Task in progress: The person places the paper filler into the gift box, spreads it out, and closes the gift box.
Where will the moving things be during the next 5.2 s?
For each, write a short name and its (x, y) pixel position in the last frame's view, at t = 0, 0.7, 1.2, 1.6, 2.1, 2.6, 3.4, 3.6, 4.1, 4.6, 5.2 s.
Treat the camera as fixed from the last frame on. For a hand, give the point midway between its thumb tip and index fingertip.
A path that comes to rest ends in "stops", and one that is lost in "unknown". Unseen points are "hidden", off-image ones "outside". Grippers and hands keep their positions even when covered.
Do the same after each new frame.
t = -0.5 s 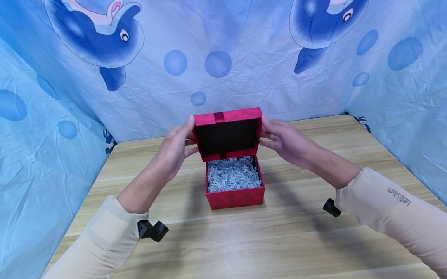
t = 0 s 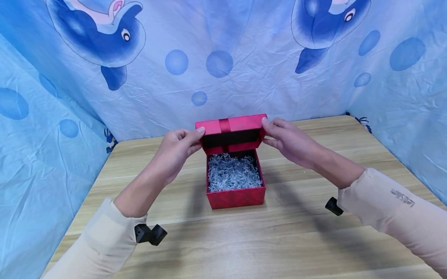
red gift box lid with bow: (231, 132) (233, 143) (234, 144) (236, 145) (236, 151) (236, 157) (236, 163) (236, 163) (234, 163) (235, 169) (235, 171)
left hand: (198, 135) (199, 156) (201, 162) (202, 165) (204, 173) (204, 182) (206, 189) (206, 188) (203, 187) (204, 191) (206, 194)
right hand: (259, 127) (257, 151) (260, 155) (262, 157) (260, 164) (259, 173) (258, 181) (257, 181) (254, 181) (254, 185) (255, 189)

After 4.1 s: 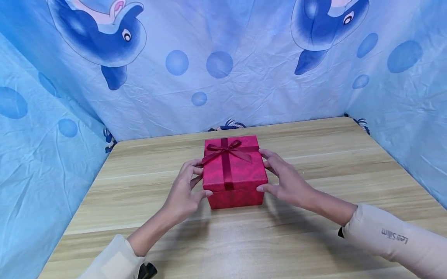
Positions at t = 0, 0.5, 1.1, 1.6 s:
right hand: (254, 180) (254, 185) (255, 189) (256, 189)

